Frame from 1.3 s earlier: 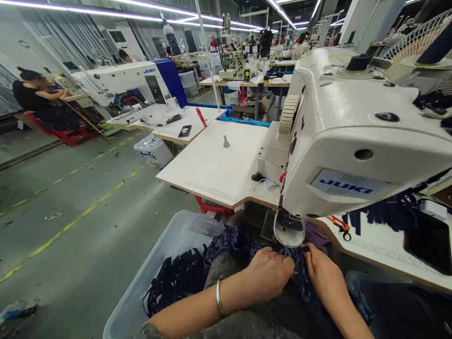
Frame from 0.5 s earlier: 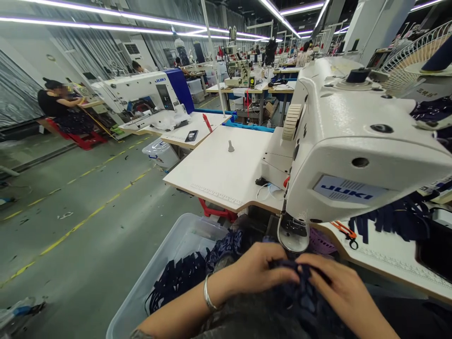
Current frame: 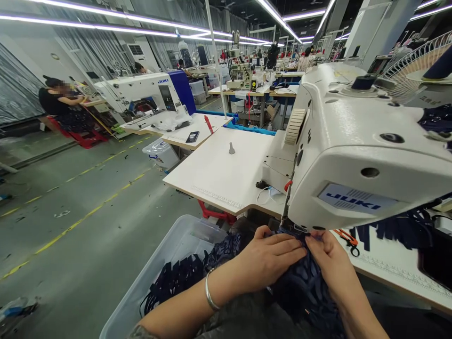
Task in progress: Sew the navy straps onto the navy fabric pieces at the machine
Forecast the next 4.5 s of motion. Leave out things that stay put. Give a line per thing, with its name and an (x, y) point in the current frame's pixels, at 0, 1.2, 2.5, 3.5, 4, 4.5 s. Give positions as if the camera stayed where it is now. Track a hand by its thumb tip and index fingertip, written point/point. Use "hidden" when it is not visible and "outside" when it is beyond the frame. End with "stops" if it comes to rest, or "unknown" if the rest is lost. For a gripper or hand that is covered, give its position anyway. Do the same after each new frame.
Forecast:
navy patterned fabric piece with straps: (305, 281) (312, 274) (311, 271) (314, 277) (312, 275) (310, 273)
left hand: (293, 259)/(307, 252) (289, 248)/(300, 235) (290, 247)/(296, 234) (297, 267)/(306, 246) (293, 258)/(302, 240) (293, 258)/(302, 239)
right hand: (306, 235)/(308, 235) (306, 224)/(302, 218) (306, 223)/(306, 227) (309, 231)/(311, 236) (308, 226)/(306, 231) (309, 228)/(305, 224)

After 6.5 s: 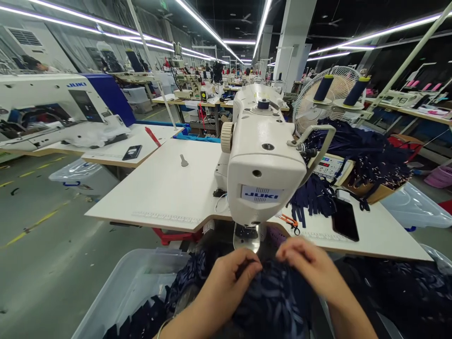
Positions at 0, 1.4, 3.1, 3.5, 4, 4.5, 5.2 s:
navy patterned fabric piece with straps: (272, 297) (259, 274) (263, 279) (265, 277) (267, 277) (261, 278) (265, 282)
left hand: (259, 264)/(261, 271) (254, 261)/(253, 251) (255, 258)/(255, 242) (257, 253)/(255, 236) (260, 259)/(252, 239) (257, 262)/(251, 241) (258, 257)/(254, 237)
right hand: (287, 248)/(283, 253) (258, 229)/(267, 235) (257, 220)/(257, 215) (251, 216)/(250, 212) (250, 215)/(250, 209) (252, 214)/(250, 204) (254, 216)/(249, 210)

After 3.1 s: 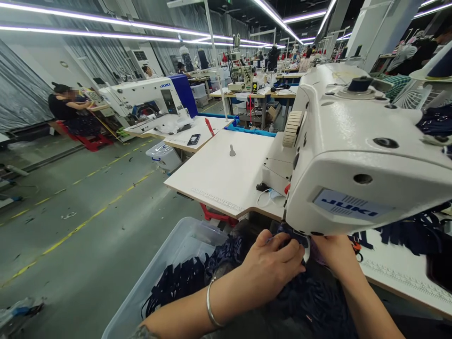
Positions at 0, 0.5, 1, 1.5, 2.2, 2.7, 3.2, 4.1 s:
navy patterned fabric piece with straps: (311, 294) (313, 293) (315, 293) (308, 291) (312, 297) (312, 291) (307, 285) (309, 287)
left hand: (304, 268)/(305, 250) (306, 263)/(305, 243) (309, 270)/(301, 245) (306, 273)/(299, 246) (308, 268)/(304, 244) (305, 266)/(305, 252) (292, 241)/(298, 247) (301, 268)/(306, 254)
right hand: (308, 226)/(308, 220) (300, 219)/(299, 214) (299, 218)/(299, 211) (302, 217)/(300, 206) (304, 220)/(298, 212) (308, 225)/(305, 224) (304, 239)/(303, 235) (310, 230)/(308, 225)

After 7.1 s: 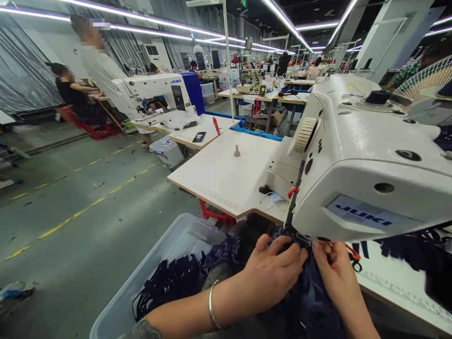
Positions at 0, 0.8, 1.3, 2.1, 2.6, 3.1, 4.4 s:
navy patterned fabric piece with straps: (307, 297) (316, 289) (328, 293) (307, 303) (309, 300) (310, 295) (304, 291)
left hand: (299, 267)/(308, 252) (304, 262)/(303, 246) (313, 273)/(304, 248) (288, 269)/(303, 258) (284, 266)/(300, 259) (282, 260)/(300, 254) (279, 261)/(294, 250)
right hand: (313, 241)/(317, 246) (325, 257)/(325, 255) unknown

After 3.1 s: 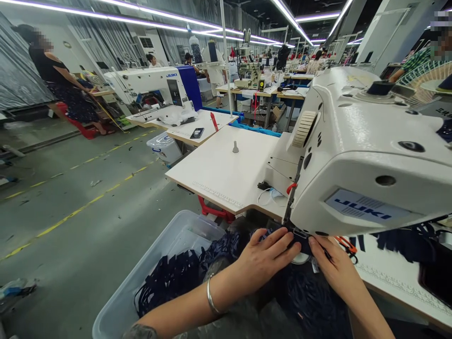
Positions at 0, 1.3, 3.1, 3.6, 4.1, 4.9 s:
navy patterned fabric piece with straps: (307, 287) (301, 284) (319, 292) (313, 302) (297, 291) (295, 292)
left hand: (280, 254)/(298, 248) (277, 255)/(292, 245) (203, 239)/(195, 246) (186, 218)/(180, 222) (271, 238)/(268, 243) (282, 269)/(291, 274)

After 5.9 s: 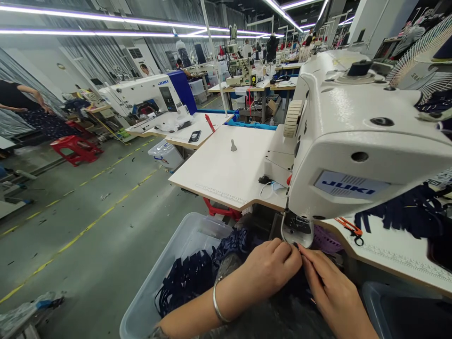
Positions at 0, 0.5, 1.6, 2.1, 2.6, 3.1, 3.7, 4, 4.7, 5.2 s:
navy patterned fabric piece with straps: (298, 282) (306, 280) (297, 279) (304, 283) (307, 286) (309, 286) (311, 271) (313, 272) stops
left hand: (293, 261)/(296, 257) (301, 265)/(301, 260) (295, 263)/(292, 258) (300, 269)/(302, 267) (306, 272)/(303, 266) (308, 265)/(301, 267) (294, 255)/(309, 244) (297, 253)/(308, 241) (300, 249)/(307, 234) (300, 248)/(306, 230)
right hand: (309, 264)/(297, 250) (321, 254)/(315, 249) (301, 262)/(297, 259) (309, 265)/(307, 262) (312, 274)/(311, 277) (310, 260)/(309, 255) (311, 224)/(310, 220) (310, 219)/(309, 215) (309, 215)/(302, 209) (308, 212)/(304, 206)

